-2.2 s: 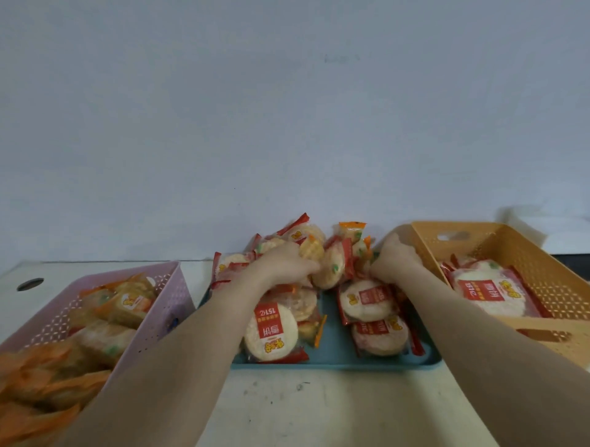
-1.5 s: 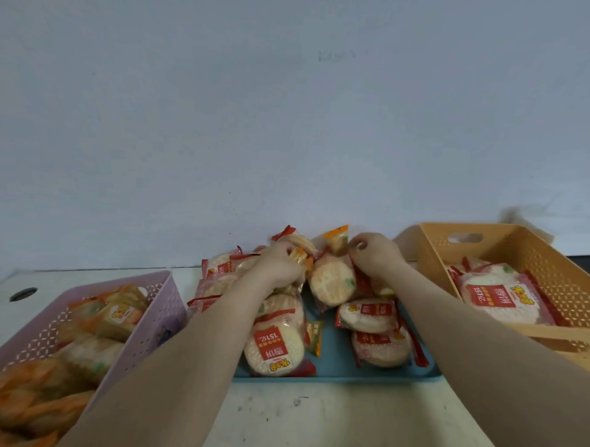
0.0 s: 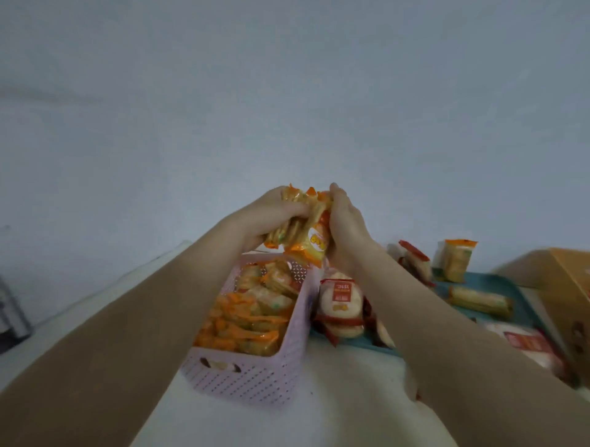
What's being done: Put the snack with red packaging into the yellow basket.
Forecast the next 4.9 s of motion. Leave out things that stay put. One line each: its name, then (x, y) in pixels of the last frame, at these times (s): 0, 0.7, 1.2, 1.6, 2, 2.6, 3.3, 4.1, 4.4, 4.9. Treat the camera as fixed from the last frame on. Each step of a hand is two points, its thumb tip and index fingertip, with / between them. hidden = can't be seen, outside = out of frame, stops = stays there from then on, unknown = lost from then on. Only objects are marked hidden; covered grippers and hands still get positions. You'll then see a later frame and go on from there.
purple perforated basket: (254, 332) (245, 331) (328, 338) (412, 381) (420, 386) stops
bunch of orange snack packets: (302, 224) (520, 346) (520, 346) (520, 346) (520, 346) (520, 346) (520, 346) hidden hidden hidden
left hand: (313, 217)/(316, 212) (208, 283)/(218, 268) (270, 271)/(264, 246) (348, 306)/(352, 282) (462, 358)/(466, 374) (424, 355)/(434, 353) (420, 348)/(424, 373) (466, 391)/(468, 386) (471, 369)/(458, 390) (447, 344)/(450, 362)
right hand: (326, 186)/(311, 199) (293, 261)/(299, 259) (380, 240)/(371, 224) (479, 293)/(490, 252) (490, 380)/(472, 374) (470, 395)/(446, 383) (462, 348)/(448, 362) (456, 305)/(459, 303) (490, 291)/(482, 295) (477, 357)/(434, 341)

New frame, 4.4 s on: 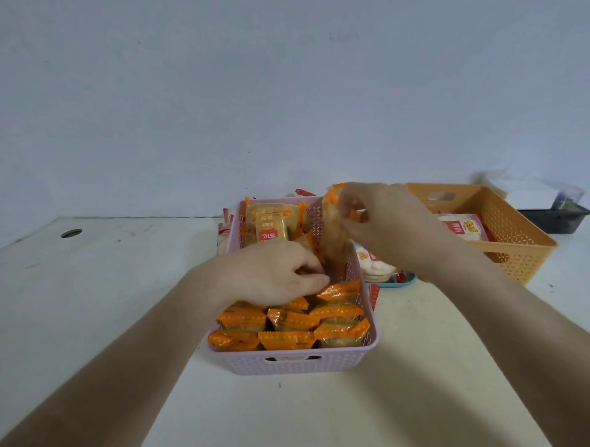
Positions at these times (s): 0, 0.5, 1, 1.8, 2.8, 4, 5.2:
orange snack packet: (275, 214) (275, 214) (275, 214) (275, 214) (274, 202) (286, 180) (263, 239)
left hand: (331, 276)/(324, 296) (315, 261)/(317, 274) (287, 254)/(290, 215) (301, 247)/(295, 264) (264, 249)/(271, 236) (252, 215)/(251, 222) (267, 228)/(266, 226)
right hand: (344, 211)/(339, 216) (338, 267)/(308, 262) (303, 246)/(311, 244) (293, 269)/(300, 258) (277, 243)/(293, 258) (299, 197)/(300, 178) (281, 234)/(262, 218)

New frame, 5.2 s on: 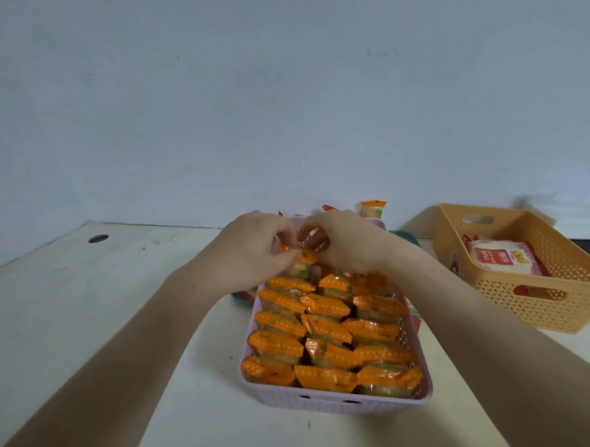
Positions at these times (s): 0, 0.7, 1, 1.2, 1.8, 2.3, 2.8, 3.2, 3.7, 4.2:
orange snack packet: (299, 263) (299, 261) (296, 273) (292, 273) (292, 273) hidden hidden hidden hidden hidden
orange snack packet: hidden (322, 264) (323, 227) (316, 226) (297, 256) hidden hidden hidden hidden hidden
left hand: (301, 250)/(299, 248) (314, 259)/(303, 258) (306, 254)/(309, 257) (308, 255)/(306, 250) (291, 234)/(310, 236) (320, 256)/(314, 255) (338, 253)/(338, 238) (347, 270)/(329, 270) (346, 256)/(351, 245) (329, 250)/(332, 257)
right hand: (313, 255)/(294, 238) (333, 260)/(323, 264) (323, 211)/(328, 202) (312, 219)/(318, 209) (316, 236)/(310, 235) (349, 223)/(339, 224) (357, 229)/(345, 224) (338, 238)/(333, 230) (337, 247)/(336, 253) (359, 220)/(360, 223)

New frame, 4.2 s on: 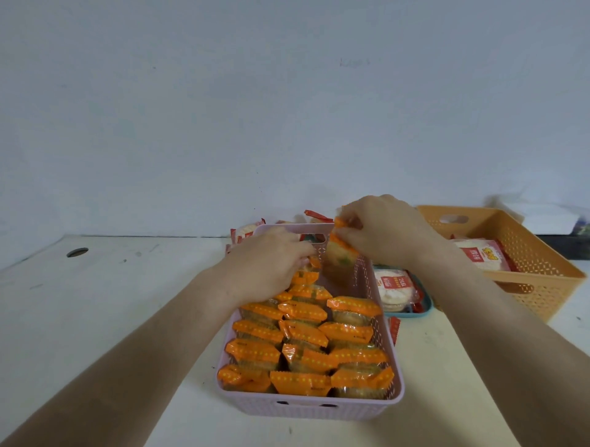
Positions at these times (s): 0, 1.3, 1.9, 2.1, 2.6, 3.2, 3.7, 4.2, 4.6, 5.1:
purple perforated basket: (311, 330) (311, 330) (311, 330) (311, 330) (311, 330) (311, 330) (311, 330) (311, 330) (311, 330) (309, 342)
orange snack packet: (352, 212) (352, 212) (349, 216) (333, 216) (351, 207) (349, 223) (352, 202) (338, 254) (338, 284) (340, 289)
red rice cracker packet: hidden (319, 221) (319, 221) (319, 222) (337, 222) (328, 222) hidden hidden hidden hidden
red rice cracker packet: hidden hidden (251, 226) (259, 237) (274, 228) (234, 251) stops
left hand: (307, 255)/(311, 262) (323, 250)/(335, 236) (263, 266)/(275, 235) (264, 246)/(260, 222) (283, 234)/(285, 219) (319, 253)/(321, 227) (291, 192)/(304, 195) (324, 267)/(325, 257) (295, 256)/(302, 245) (256, 284)/(271, 277)
right hand: (335, 224)/(337, 227) (323, 247)/(320, 261) (323, 233)/(357, 216) (319, 238)/(339, 227) (340, 222)/(350, 222) (336, 215)/(330, 224) (342, 200)/(343, 181) (328, 268)/(322, 234) (326, 296)/(315, 267) (341, 250)/(337, 234)

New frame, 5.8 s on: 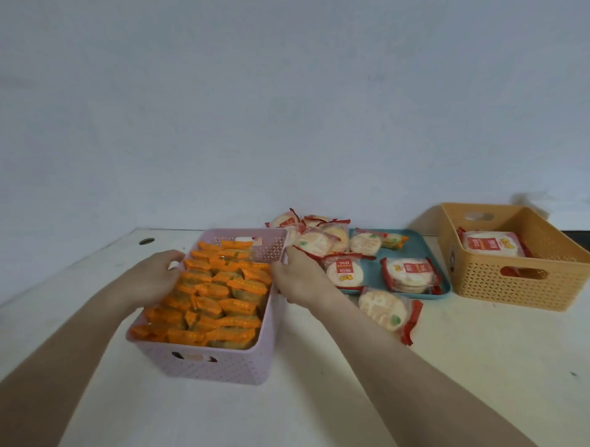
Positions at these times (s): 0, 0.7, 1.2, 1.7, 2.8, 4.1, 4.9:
purple perforated basket: (217, 309) (278, 274) stops
orange snack packet: (392, 241) (392, 241) (396, 223) (400, 203) (402, 241) (264, 238) (265, 256)
red rice cracker packet: (387, 312) (387, 312) (387, 312) (387, 312) (398, 310) (347, 307) (347, 307)
red rice cracker packet: (315, 243) (315, 243) (345, 235) (352, 253) (352, 253) hidden hidden
left hand: (181, 265)/(190, 258) (343, 265)/(339, 267) (344, 231)/(335, 213) (338, 215)/(333, 199) (415, 334)/(397, 279) (256, 258)/(260, 260) (396, 236)/(396, 239)
right hand: (277, 262)/(276, 274) (393, 254)/(391, 232) (384, 244)/(393, 230) (395, 213)/(408, 199) (395, 248)/(396, 233) (262, 228)/(261, 219) (417, 221)/(406, 205)

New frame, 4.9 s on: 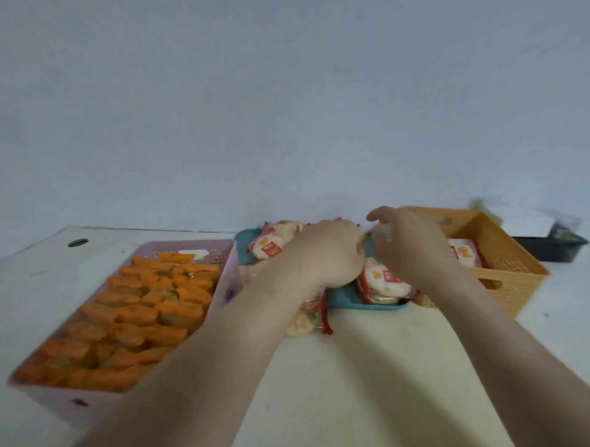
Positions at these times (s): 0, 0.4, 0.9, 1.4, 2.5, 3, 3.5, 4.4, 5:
yellow perforated basket: (475, 260) (475, 260) (462, 265) (472, 210) (484, 292) stops
red rice cracker packet: (464, 253) (449, 246) (470, 250) (472, 248) (480, 285) (465, 271) (454, 267) (472, 289) (484, 298)
left hand: (354, 248)/(355, 250) (452, 257)/(438, 235) (417, 243)/(433, 222) (421, 217)/(425, 192) (457, 305)/(447, 294) (449, 285)/(460, 261) (430, 258)/(466, 247) (467, 292)/(479, 287) (486, 292)/(474, 306)
right hand: (377, 230)/(367, 212) (487, 260)/(451, 237) (487, 245)/(465, 228) (457, 258)/(456, 199) (496, 278)/(490, 268) (478, 294)/(473, 260) (475, 279)/(486, 263) (501, 282)/(486, 288) (496, 296)/(452, 284)

